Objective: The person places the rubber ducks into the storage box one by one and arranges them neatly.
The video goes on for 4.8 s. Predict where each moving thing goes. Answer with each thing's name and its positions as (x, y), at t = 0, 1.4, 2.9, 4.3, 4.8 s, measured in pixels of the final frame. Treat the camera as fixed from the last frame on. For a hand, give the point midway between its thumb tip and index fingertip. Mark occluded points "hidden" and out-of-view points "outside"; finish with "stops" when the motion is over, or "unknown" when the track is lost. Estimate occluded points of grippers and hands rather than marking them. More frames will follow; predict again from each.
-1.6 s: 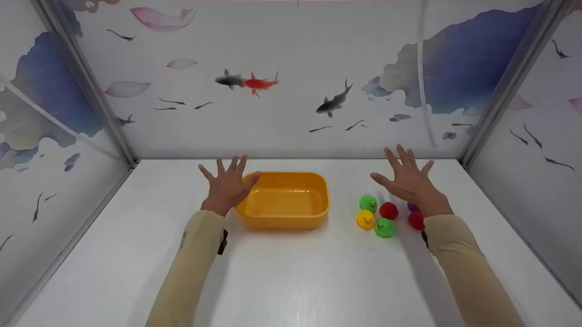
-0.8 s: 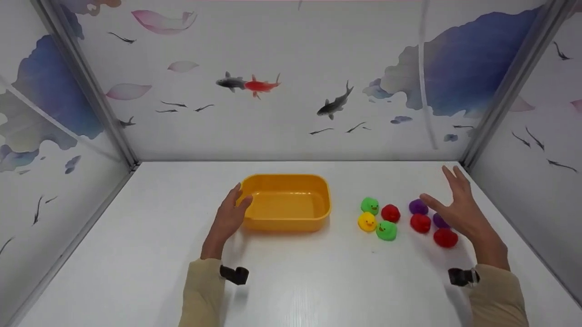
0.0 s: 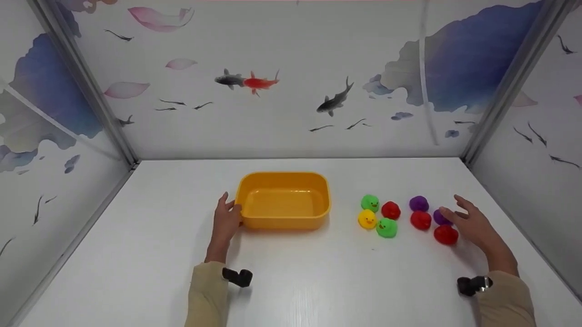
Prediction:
purple rubber duck: (441, 217) (447, 210) (376, 198) (295, 189) (276, 187)
right hand: (451, 202) (451, 209) (380, 195) (298, 188) (279, 186)

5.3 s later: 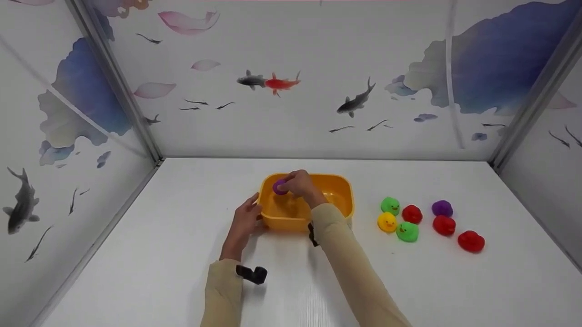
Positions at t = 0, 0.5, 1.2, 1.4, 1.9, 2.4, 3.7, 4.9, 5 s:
right hand: (285, 186) (283, 194) (287, 183) (296, 175) (332, 180) (383, 182) (459, 208) (449, 222) (451, 221)

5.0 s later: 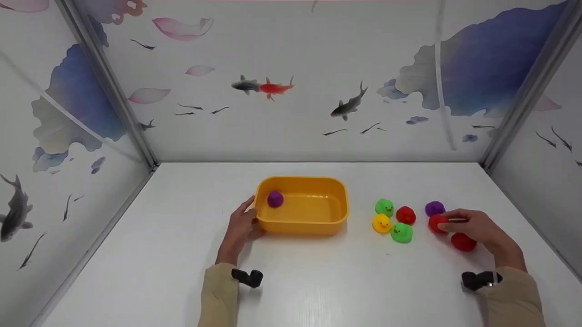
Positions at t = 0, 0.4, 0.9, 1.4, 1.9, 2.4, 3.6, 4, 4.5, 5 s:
red rubber duck: (438, 224) (441, 215) (432, 202) (411, 195) (384, 185) (357, 185) (306, 192) (298, 193) (294, 198) (292, 198)
right hand: (443, 221) (441, 213) (434, 200) (413, 192) (386, 184) (358, 184) (308, 191) (300, 191) (295, 196) (294, 197)

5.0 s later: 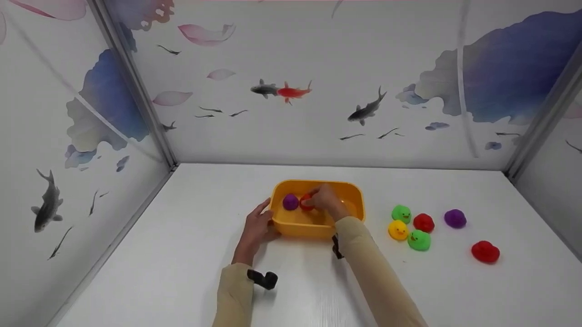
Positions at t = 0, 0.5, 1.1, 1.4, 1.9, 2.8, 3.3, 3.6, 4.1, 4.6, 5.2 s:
green rubber duck: (401, 214) (401, 214) (401, 214) (401, 214) (401, 214) (401, 214) (401, 214) (400, 213) (402, 212) (400, 201) (375, 195)
right hand: (309, 200) (319, 192) (339, 197) (358, 190) (399, 188) (409, 204) (404, 209) (405, 212) (406, 210) (402, 200) (378, 194)

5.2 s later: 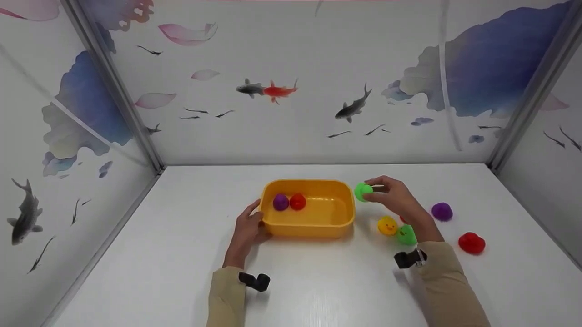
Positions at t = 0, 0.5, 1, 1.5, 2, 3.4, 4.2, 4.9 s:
green rubber duck: (364, 192) (345, 191) (325, 187) (320, 196) (315, 200) stops
right hand: (367, 190) (348, 188) (328, 187) (322, 194) (318, 199) (337, 195) (387, 184) (443, 189)

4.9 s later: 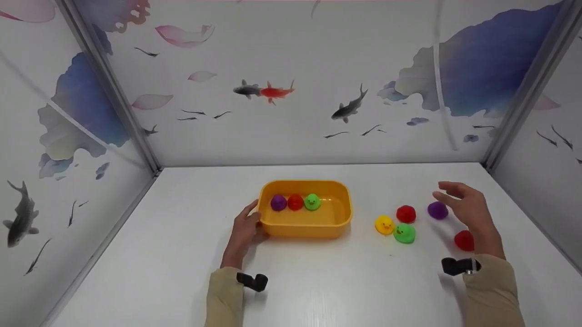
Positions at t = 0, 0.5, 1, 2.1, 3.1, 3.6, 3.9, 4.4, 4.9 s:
purple rubber duck: (438, 210) (438, 210) (437, 210) (436, 207) (407, 183) (374, 182) (355, 187) (341, 192) (333, 194)
right hand: (439, 187) (443, 199) (443, 203) (439, 203) (410, 179) (378, 180) (359, 185) (343, 190) (336, 191)

